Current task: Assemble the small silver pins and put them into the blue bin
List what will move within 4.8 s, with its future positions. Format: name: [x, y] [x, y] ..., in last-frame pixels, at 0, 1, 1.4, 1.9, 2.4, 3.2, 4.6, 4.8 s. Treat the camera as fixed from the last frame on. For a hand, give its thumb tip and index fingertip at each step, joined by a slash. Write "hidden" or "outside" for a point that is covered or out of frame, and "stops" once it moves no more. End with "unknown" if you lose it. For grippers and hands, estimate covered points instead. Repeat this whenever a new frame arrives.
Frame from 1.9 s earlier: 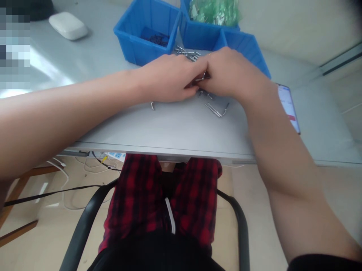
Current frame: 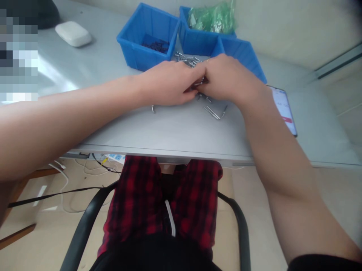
right hand: [194, 89]/[186, 92] [199, 88]/[190, 90] [196, 89]/[191, 92] [197, 89]/[192, 91] [195, 90]/[190, 91] [197, 89]/[192, 91] [201, 86]/[192, 89] [198, 88]/[191, 91]

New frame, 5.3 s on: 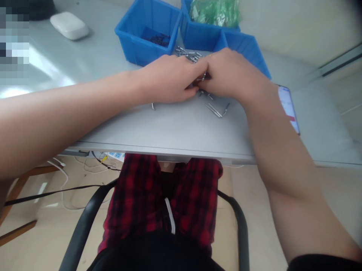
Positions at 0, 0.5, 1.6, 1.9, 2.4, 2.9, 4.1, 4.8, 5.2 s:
left hand: [194, 89]/[203, 80] [193, 88]/[202, 79] [194, 86]/[199, 81] [193, 84]/[198, 80] [192, 86]/[198, 75] [193, 86]/[200, 79] [199, 97]/[201, 102] [202, 44]/[214, 43] [210, 28]/[224, 21]
right hand: [199, 84]/[192, 88] [197, 85]/[193, 90] [200, 84]/[192, 88] [199, 86]/[189, 86] [204, 82]/[192, 85] [204, 85]/[198, 88] [202, 54]/[191, 60] [210, 33]/[197, 45] [215, 15]/[222, 46]

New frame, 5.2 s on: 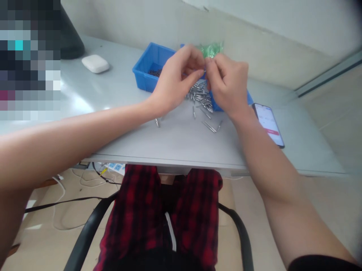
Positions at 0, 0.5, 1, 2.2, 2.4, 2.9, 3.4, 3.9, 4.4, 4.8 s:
small silver pin: [205, 69] [196, 66] [194, 57] [213, 74] [208, 70] [211, 73] hidden hidden hidden hidden
left hand: [203, 70]/[213, 64] [201, 67]/[211, 48] [200, 60]/[194, 64] [196, 115]/[195, 117] [196, 115]/[196, 117] [195, 115]/[196, 118] [195, 114]/[196, 116] [193, 115]/[197, 116] [195, 115]/[196, 116] [191, 110]/[197, 115]
right hand: [206, 60]/[212, 80] [198, 73]/[193, 73] [199, 68]/[193, 73] [219, 73]/[211, 81] [212, 72]/[204, 79] [216, 74]/[208, 79] [223, 81]/[225, 87] [223, 81]/[221, 89] [224, 79]/[217, 89] [224, 79]/[216, 87]

